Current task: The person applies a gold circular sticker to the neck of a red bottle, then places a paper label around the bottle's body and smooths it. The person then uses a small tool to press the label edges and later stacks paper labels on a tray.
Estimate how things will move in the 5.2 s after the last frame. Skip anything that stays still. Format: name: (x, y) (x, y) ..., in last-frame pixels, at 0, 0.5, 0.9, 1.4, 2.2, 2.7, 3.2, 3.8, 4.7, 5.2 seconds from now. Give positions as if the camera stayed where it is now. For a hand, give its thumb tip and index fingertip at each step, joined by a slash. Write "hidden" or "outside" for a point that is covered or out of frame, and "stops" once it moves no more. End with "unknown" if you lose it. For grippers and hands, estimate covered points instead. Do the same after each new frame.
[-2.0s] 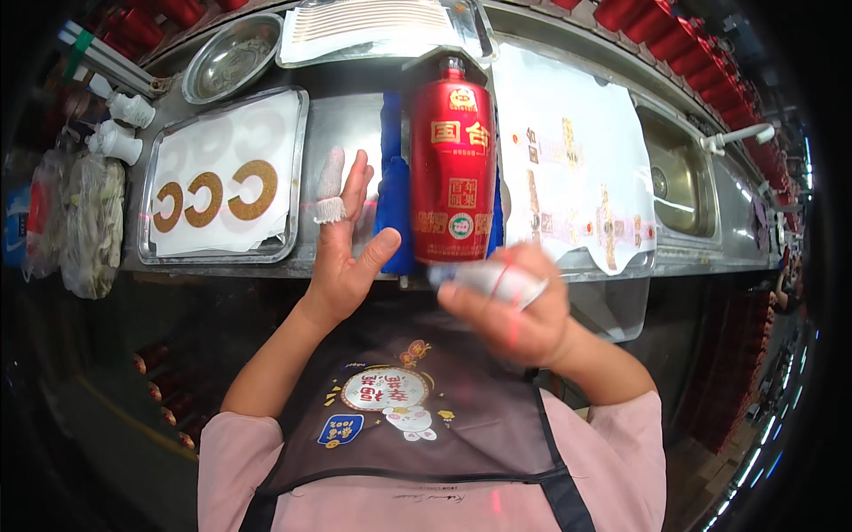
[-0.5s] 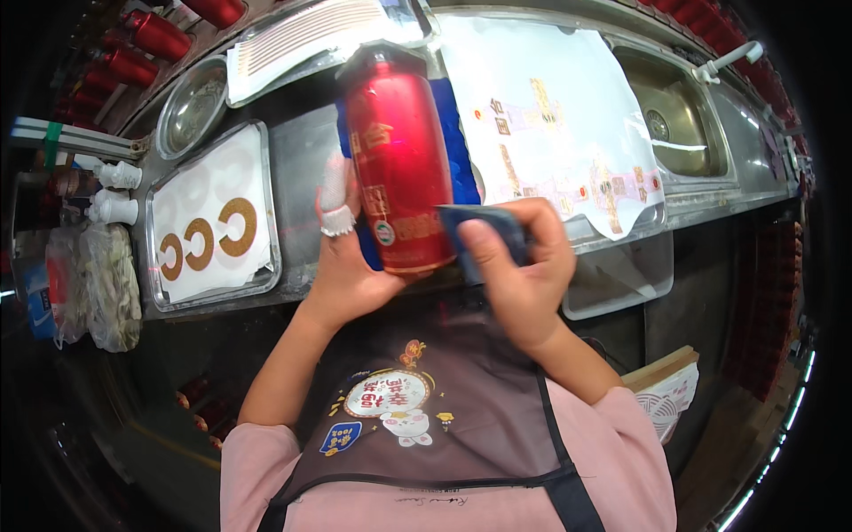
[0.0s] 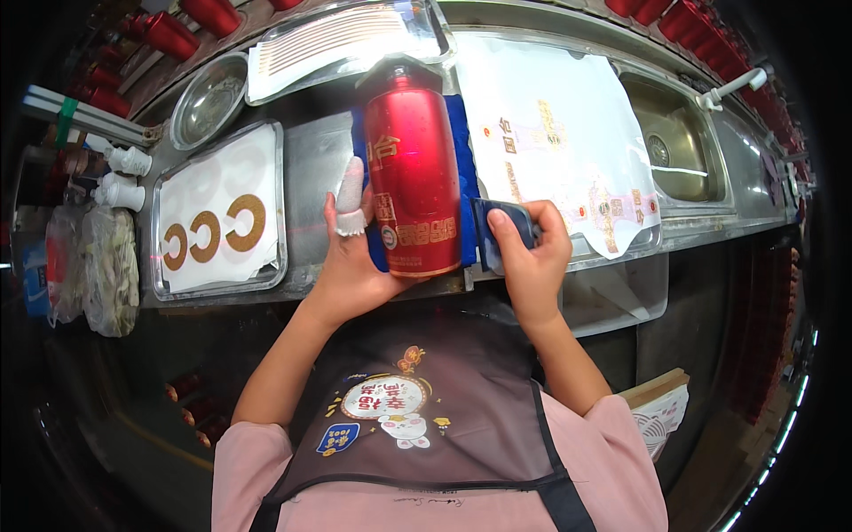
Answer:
red bottle with gold lettering: (411, 176) (405, 175) (399, 171) (394, 181) (410, 178) (407, 175) (416, 178) (421, 179) (459, 159) (212, 380)
dark blue scraper card: (503, 231) (457, 254) (513, 227) (432, 263) (488, 253) (436, 223) (474, 156) (486, 227) (404, 293) (316, 361)
white wiping cloth: hidden (485, 245) (465, 251) (435, 260) (516, 230) (462, 201) hidden hidden hidden hidden
left hand: (437, 269)/(367, 156) (440, 254)/(420, 179) (461, 287)/(450, 216) (421, 275)/(361, 209) (449, 259)/(417, 179) (441, 271)/(364, 172) (432, 277)/(392, 181) (444, 274)/(419, 191) (431, 42)/(426, 65) (135, 309)/(144, 296)
right hand: (480, 218)/(494, 218) (433, 251)/(446, 242) (501, 218)/(517, 221) (427, 253)/(413, 239) (484, 277)/(483, 263) (443, 194)/(430, 188) (465, 161)/(474, 147) (479, 214)/(493, 207) (504, 242)/(520, 171) (356, 395)/(245, 318)

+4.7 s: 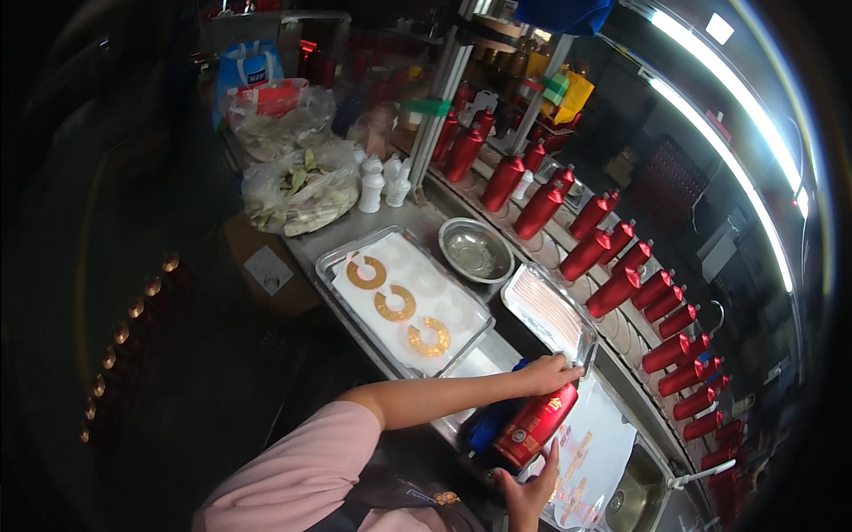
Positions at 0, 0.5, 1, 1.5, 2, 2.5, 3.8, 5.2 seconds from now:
red bottle with gold lettering: (537, 422) (444, 402) (95, 422) (67, 451) (63, 446) (58, 442) (58, 442) hidden
dark blue scraper card: (512, 449) (503, 441) hidden hidden hidden hidden (561, 527) outside
left hand: (582, 371)/(564, 372) (440, 324)/(435, 321) (100, 422)/(94, 421) (57, 448)/(56, 451) (51, 441)/(50, 443) (97, 376)/(83, 369) (440, 371)/(456, 342) (528, 429)/(540, 424)
right hand: (513, 472)/(554, 447) (462, 469)/(499, 404) (470, 443)/(471, 429) (477, 439)/(482, 425) (481, 446)/(488, 432) (449, 445)/(457, 435) (574, 496)/(563, 498) outside

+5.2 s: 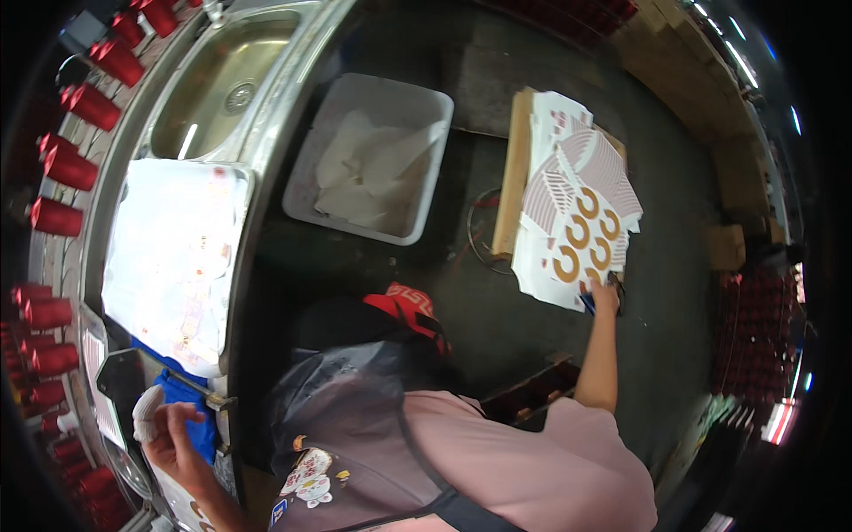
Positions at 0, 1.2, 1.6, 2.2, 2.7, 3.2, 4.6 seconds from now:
dark blue scraper card: (588, 302) (666, 260) (621, 297) (584, 239) (586, 208) (592, 211) (482, 289)
sheet of gold ring decals: (595, 242) (644, 215) (614, 235) (597, 248) stops
gold-striped decal sheets: (596, 166) (596, 166) (596, 166) (596, 166) (600, 156) (598, 158) (503, 209)
left hand: (169, 408)/(156, 388) (182, 371)/(174, 349) (186, 360)/(179, 338) (201, 349)/(195, 328) (217, 335)/(210, 318) (233, 331)/(226, 310) (440, 289)/(432, 200)
right hand: (590, 273)/(592, 280) (679, 225)/(676, 225) (630, 271)/(630, 271) (584, 211)/(602, 204) (579, 183)/(595, 183) (583, 181)/(588, 180) (449, 235)/(449, 227)

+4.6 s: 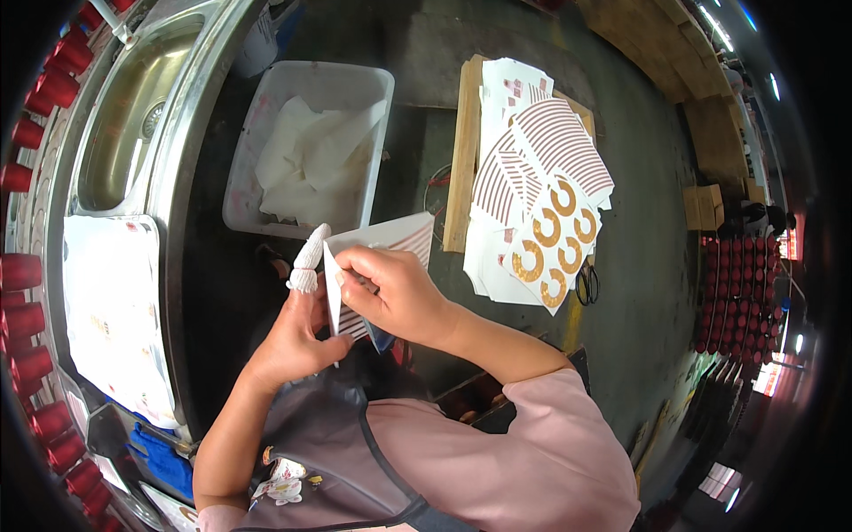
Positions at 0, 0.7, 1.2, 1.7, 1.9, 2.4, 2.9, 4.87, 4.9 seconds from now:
dark blue scraper card: (382, 338) (525, 216) (532, 211) (528, 204) (534, 202) (523, 210) (526, 199) (513, 188) (513, 187)
gold-striped decal sheets: (377, 266) (298, 283) (294, 284) (289, 287) (292, 289) (292, 289) (287, 291) (316, 281) (315, 280)
gold-striped decal sheets: (506, 184) (506, 184) (503, 179) (502, 174) (502, 181) (500, 173) (503, 172) (492, 113) (493, 111)
left hand: (342, 333)/(322, 234) (280, 312)/(272, 264) (280, 313)/(270, 261) (282, 313)/(272, 263) (283, 314)/(272, 265) (281, 314)/(273, 270) (283, 314)/(274, 270) (299, 300)/(292, 268) (298, 299)/(291, 268)
right hand: (337, 281)/(339, 268) (504, 191)/(535, 175) (515, 184)/(527, 177) (512, 177)/(528, 174) (514, 182)/(528, 176) (514, 178)/(520, 176) (526, 169)/(530, 168) (494, 167)/(487, 136) (494, 165)/(486, 135)

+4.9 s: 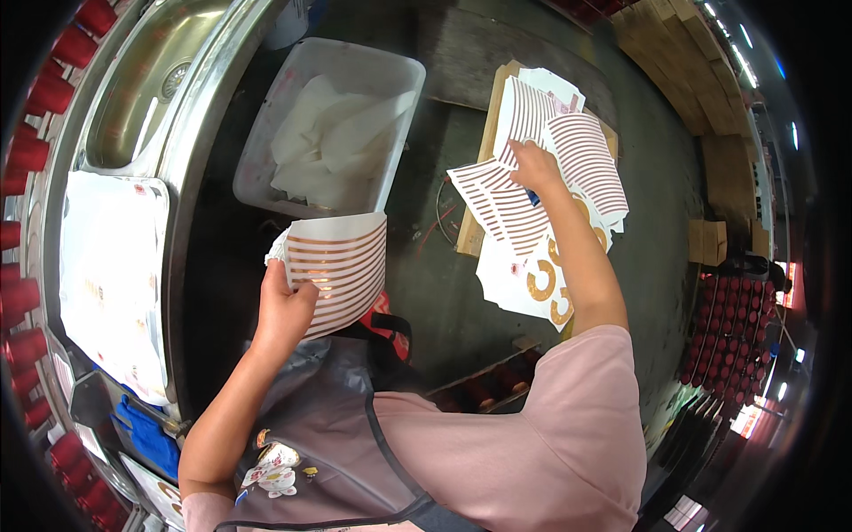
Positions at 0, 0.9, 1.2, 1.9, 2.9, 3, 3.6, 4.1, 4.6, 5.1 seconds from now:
dark blue scraper card: (532, 197) (623, 213) (516, 252) (514, 240) (494, 237) (502, 232) (544, 218) (475, 298) (444, 319) (408, 342)
gold-striped decal sheets: (335, 270) (333, 275) (339, 276) (325, 277) (340, 276) (341, 276) (333, 248) (454, 160) (414, 195) (364, 241)
gold-striped decal sheets: (524, 120) (621, 142) (536, 176) (528, 174) (520, 173) (523, 172) (546, 151) (505, 200) (423, 186) (368, 225)
left hand: (309, 285)/(305, 251) (305, 292)/(304, 249) (313, 290)/(309, 248) (304, 290)/(298, 250) (313, 286)/(306, 254) (312, 286)/(304, 253) (316, 264)/(312, 222) (462, 220)/(465, 188) (371, 230)/(388, 201) (317, 280)/(321, 223)
right hand: (517, 173)/(513, 142) (648, 183)/(653, 167) (521, 208)/(524, 209) (502, 204)/(513, 200) (471, 209)/(508, 175) (483, 200)/(508, 178) (552, 178)/(553, 174) (491, 229)/(491, 227) (388, 285)/(394, 240) (403, 285)/(413, 267)

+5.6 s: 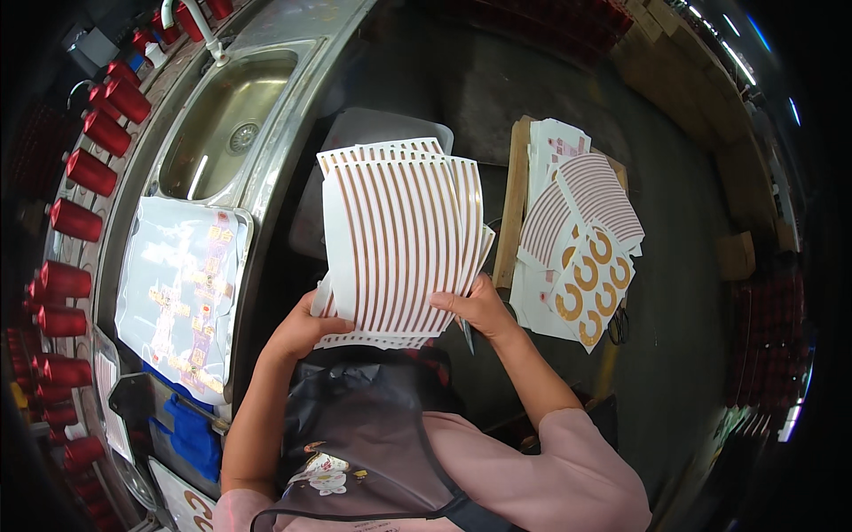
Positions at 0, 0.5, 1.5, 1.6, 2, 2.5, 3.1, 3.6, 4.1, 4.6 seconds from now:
dark blue scraper card: (466, 332) (460, 346) (442, 344) (439, 342) (459, 348) (469, 342) (547, 286) (565, 283) (543, 276) (564, 267)
gold-striped decal sheets: (399, 246) (364, 276) (354, 320) (355, 319) (325, 290) (374, 288) (340, 293) (339, 295) stops
gold-striped decal sheets: (399, 246) (364, 276) (354, 320) (355, 319) (325, 290) (374, 288) (340, 293) (339, 295) stops
gold-striped decal sheets: (546, 226) (546, 226) (546, 226) (546, 226) (546, 226) (546, 226) (547, 217) (560, 217) (557, 208) (558, 199)
left hand: (352, 333)/(355, 295) (330, 265)/(311, 234) (339, 290)/(335, 248) (331, 289)/(334, 247) (277, 258)/(281, 241) (321, 288)/(324, 266) (314, 307)/(315, 291) stops
right hand: (433, 294)/(428, 276) (408, 327)/(397, 305) (377, 339)/(358, 313) (375, 338)/(358, 313) (405, 340)/(382, 336) (427, 315)/(414, 277) (526, 259)/(536, 236) (554, 249)/(562, 243) (530, 248)/(547, 236) (559, 230)/(561, 217)

